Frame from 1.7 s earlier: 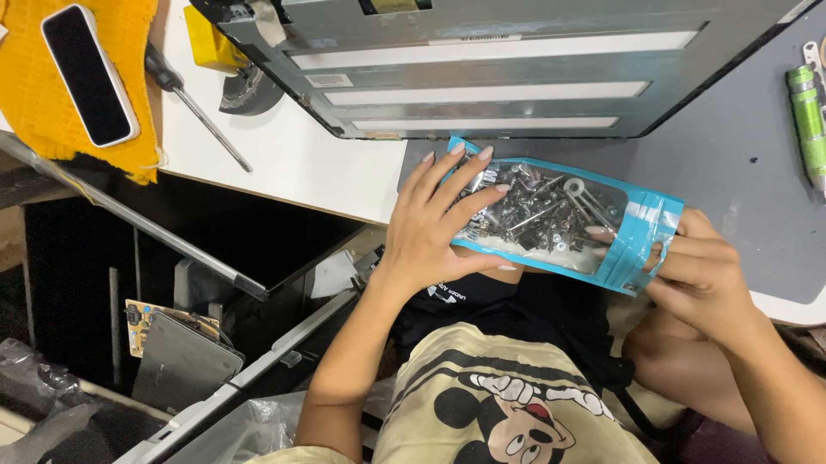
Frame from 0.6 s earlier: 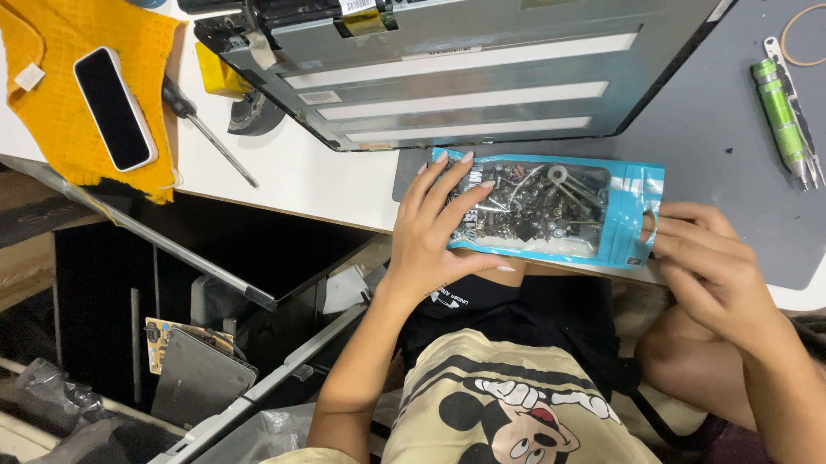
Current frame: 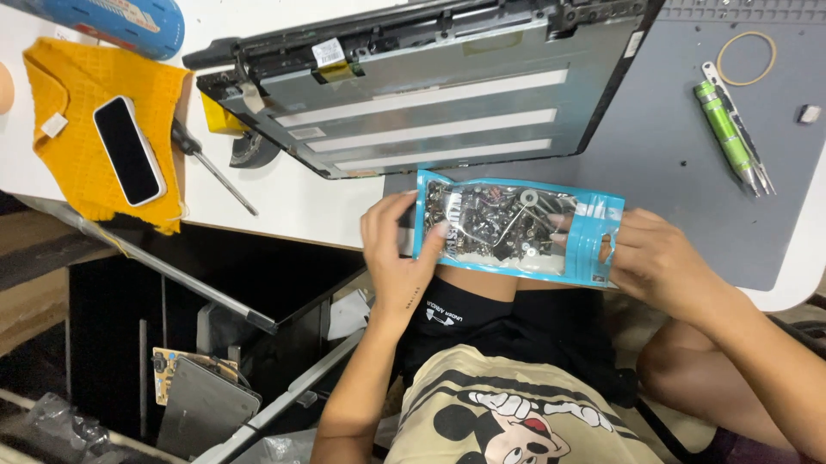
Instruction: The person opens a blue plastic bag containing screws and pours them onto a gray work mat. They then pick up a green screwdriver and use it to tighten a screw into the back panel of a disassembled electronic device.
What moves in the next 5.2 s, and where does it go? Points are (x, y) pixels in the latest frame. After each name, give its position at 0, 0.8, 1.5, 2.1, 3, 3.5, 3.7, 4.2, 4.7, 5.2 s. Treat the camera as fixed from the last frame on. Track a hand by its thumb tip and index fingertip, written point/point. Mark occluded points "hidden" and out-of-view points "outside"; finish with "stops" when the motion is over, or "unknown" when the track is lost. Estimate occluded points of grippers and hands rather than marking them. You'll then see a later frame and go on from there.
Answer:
blue plastic bag of screws: (516, 229) (496, 220) (503, 225) (497, 223) (487, 209) (468, 210) stops
pile of loose screws and washers: hidden hidden hidden hidden (575, 204) (587, 205) (595, 200) (589, 213) (592, 210) (594, 208)
left hand: (445, 225)/(417, 195) (399, 206)/(401, 234) (518, 293)/(507, 195) (535, 270)/(548, 186) (502, 242)/(487, 168) (493, 257)/(466, 183) (477, 261)/(440, 195) (351, 184)/(369, 208) stops
right hand: (597, 267)/(559, 244) (624, 254)/(583, 245) (582, 291)/(566, 256) (533, 287)/(504, 239) (593, 242)/(572, 226) (626, 242)/(609, 220) (658, 237)/(637, 220) (576, 263)/(590, 219) (601, 235)/(616, 204) (599, 243)/(602, 227)

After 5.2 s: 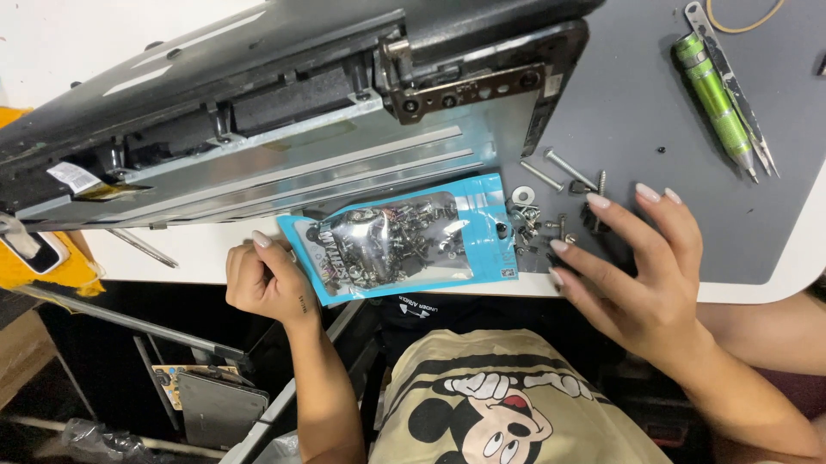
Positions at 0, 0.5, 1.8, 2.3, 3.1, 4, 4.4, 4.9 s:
blue plastic bag of screws: (400, 241) (400, 241) (400, 241) (400, 241) (393, 239) (396, 247) (390, 247) (385, 255)
small black screw: hidden hidden hidden hidden hidden hidden (574, 256) (642, 262)
left hand: (254, 236)/(293, 252) (253, 236)/(293, 253) (615, 313)/(617, 305) (549, 279)/(531, 267) (517, 251)/(505, 238) (468, 277)/(460, 286) (479, 276)/(467, 282) (484, 277)/(473, 277)
right hand: (560, 266)/(561, 248) (609, 232)/(591, 216) (698, 240)/(682, 211) (623, 245)/(618, 233) (586, 261)/(543, 258) (513, 241)/(515, 240) (597, 254)/(590, 254) (662, 272)/(667, 266)

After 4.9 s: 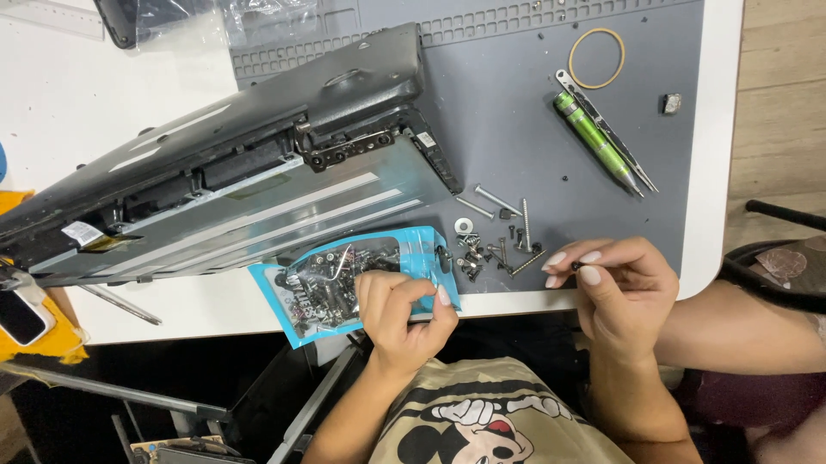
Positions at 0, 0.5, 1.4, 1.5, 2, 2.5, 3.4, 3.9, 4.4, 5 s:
small black screw: (576, 267) (587, 301) (562, 228) stops
left hand: (439, 290)/(431, 293) (437, 287)/(431, 288) (434, 297)/(428, 300) (429, 302)/(423, 305) (412, 313)/(410, 318) (426, 302)/(423, 306) (417, 290)/(415, 296) (412, 286)/(410, 294) (422, 284)/(419, 291) (284, 296)/(258, 282)
right hand: (585, 270)/(590, 265) (585, 314)/(627, 288) (604, 224)/(604, 232) (609, 225)/(615, 232) (604, 234)/(608, 242) (460, 307)/(433, 280) (452, 301)/(435, 272) (460, 304)/(438, 275) (474, 306)/(450, 281) (479, 296)/(457, 281)

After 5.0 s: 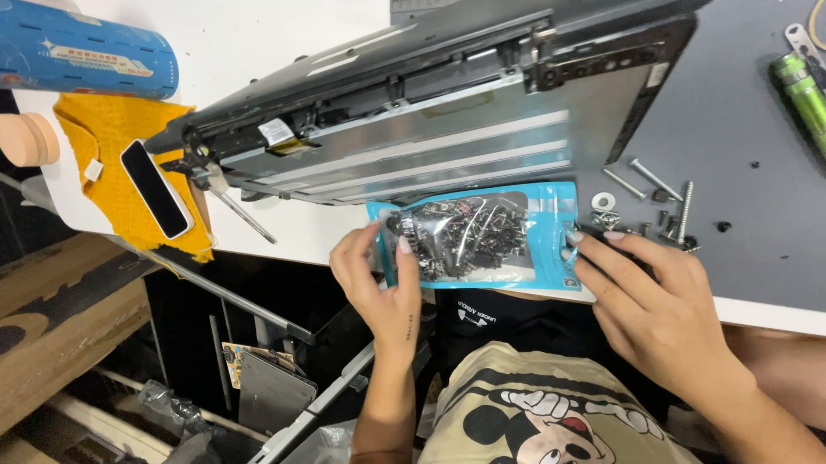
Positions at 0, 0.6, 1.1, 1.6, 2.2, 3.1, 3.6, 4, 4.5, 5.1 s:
blue plastic bag of screws: (475, 237) (466, 245) (455, 243) (452, 246) (452, 257) (470, 257) stops
left hand: (399, 242)/(379, 224) (381, 230)/(372, 214) (377, 228)/(369, 212) (377, 230)/(368, 214) (414, 264)/(404, 250) (469, 300)/(466, 277) (457, 299)/(458, 275) (468, 297)/(460, 276) (463, 301)/(462, 277) (477, 300)/(467, 279)
right hand: (600, 285)/(579, 263) (538, 322)/(560, 266) (531, 304)/(539, 263) (524, 315)/(502, 263) (530, 317)/(483, 283) (523, 324)/(478, 284) (508, 330)/(481, 291) (502, 327)/(486, 290) (528, 315)/(508, 294) (525, 309)/(478, 282)

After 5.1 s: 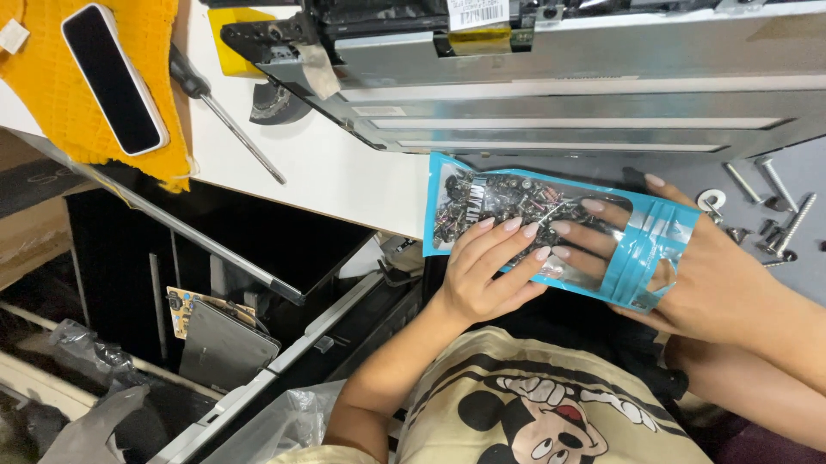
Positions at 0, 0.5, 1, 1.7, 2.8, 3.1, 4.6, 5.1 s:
blue plastic bag of screws: (558, 229) (555, 230) (551, 231) (545, 229) (503, 208) stops
pile of loose screws and washers: (749, 222) (749, 222) (749, 222) (736, 218) (701, 225) (688, 229) (687, 242) (687, 242)
left hand: (548, 279)/(543, 254) (550, 284)/(543, 252) (550, 289)/(543, 252) (556, 285)/(548, 249) (532, 266)/(532, 236) (647, 304)/(654, 270) (673, 270)/(673, 242) (674, 260)/(663, 238)
right hand: (601, 296)/(561, 260) (638, 296)/(645, 272) (605, 279)/(563, 254) (674, 293)/(660, 271) (678, 288)/(697, 254) (682, 284)/(694, 255) outside outside

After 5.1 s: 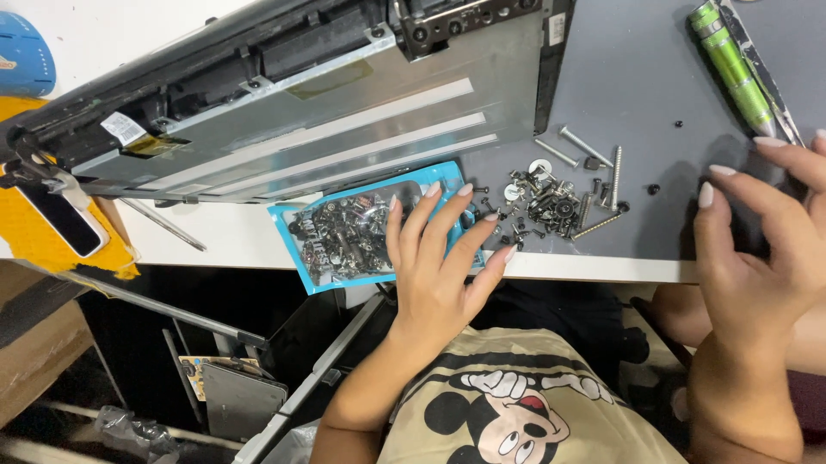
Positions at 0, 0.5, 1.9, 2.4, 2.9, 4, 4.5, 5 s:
small black screw: hidden (505, 220) (691, 121) (689, 121) (698, 114) (699, 106) (710, 114) (603, 246)
left hand: (508, 244)/(494, 226) (503, 230)/(500, 222) (680, 125)/(684, 120) (679, 124)/(682, 116) (701, 127)/(697, 121) (685, 121)/(683, 111) (707, 119)/(699, 117) (591, 250)/(595, 254)
right hand: (718, 183)/(717, 176) (721, 177)/(722, 171) (743, 180)/(736, 175) (738, 185)/(734, 183) (735, 190)/(733, 185) (740, 193)/(731, 189) (754, 180)/(750, 178) (740, 141)/(786, 119)

